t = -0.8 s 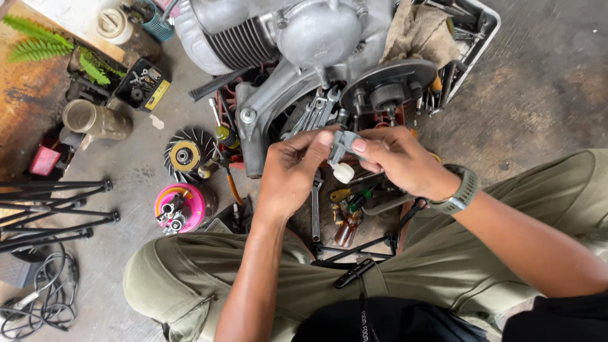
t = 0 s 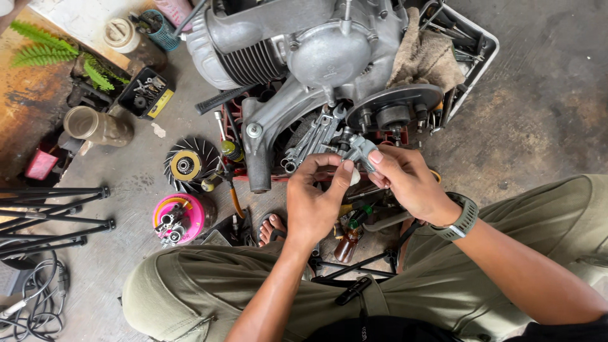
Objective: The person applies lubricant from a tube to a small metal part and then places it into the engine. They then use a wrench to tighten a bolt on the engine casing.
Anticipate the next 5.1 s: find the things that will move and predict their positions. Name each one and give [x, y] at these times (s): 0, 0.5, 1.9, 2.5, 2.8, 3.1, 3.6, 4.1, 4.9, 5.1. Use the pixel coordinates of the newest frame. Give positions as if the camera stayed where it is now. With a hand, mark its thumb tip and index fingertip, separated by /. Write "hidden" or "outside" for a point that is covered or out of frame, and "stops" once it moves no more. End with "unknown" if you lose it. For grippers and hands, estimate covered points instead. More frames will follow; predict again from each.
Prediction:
small grey metal carburetor part with white float: [360, 152] [343, 167] [221, 156] [221, 156] [223, 155] [225, 154] [235, 151] [234, 140] [227, 142] [226, 142]
left hand: [349, 163]/[343, 164] [327, 177]/[323, 181] [204, 171]/[207, 175] [202, 171]/[207, 177] [206, 172]/[209, 177] [208, 170]/[211, 175] [220, 166]/[222, 171] [217, 155]/[220, 161] [211, 157]/[214, 162] [210, 157]/[212, 162]
right hand: [372, 152]/[382, 181] [373, 159]/[351, 165] [303, 132]/[297, 130] [303, 134]/[295, 138] [312, 131]/[304, 127] [304, 129]/[307, 133] [293, 139]/[285, 131] [289, 131]/[282, 129] [287, 142]/[298, 147] [288, 143]/[295, 148]

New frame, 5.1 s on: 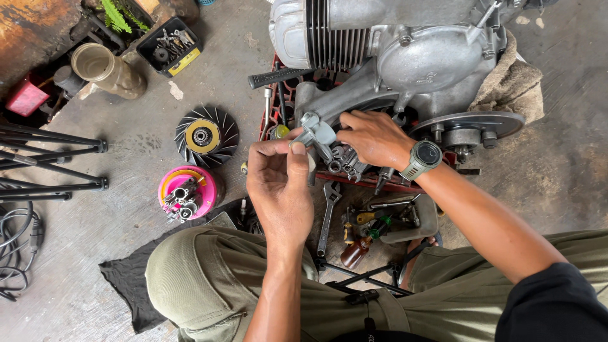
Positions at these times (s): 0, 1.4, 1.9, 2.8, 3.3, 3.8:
small grey metal carburetor part with white float: [318, 132] [432, 216] [398, 195] [319, 177] [218, 206] [246, 202]
thin metal pin: hidden [480, 222] [483, 214] [535, 174] [474, 182] hidden
left hand: [297, 146]/[294, 151] [427, 210]/[417, 201] [384, 189]/[378, 184] [304, 180]/[298, 177] [191, 220]/[189, 210] [235, 207]/[225, 207]
right hand: [343, 139]/[349, 146] [487, 224]/[475, 215] [501, 213]/[487, 209] [563, 179]/[549, 177] [486, 184]/[475, 177] [277, 177]/[285, 170]

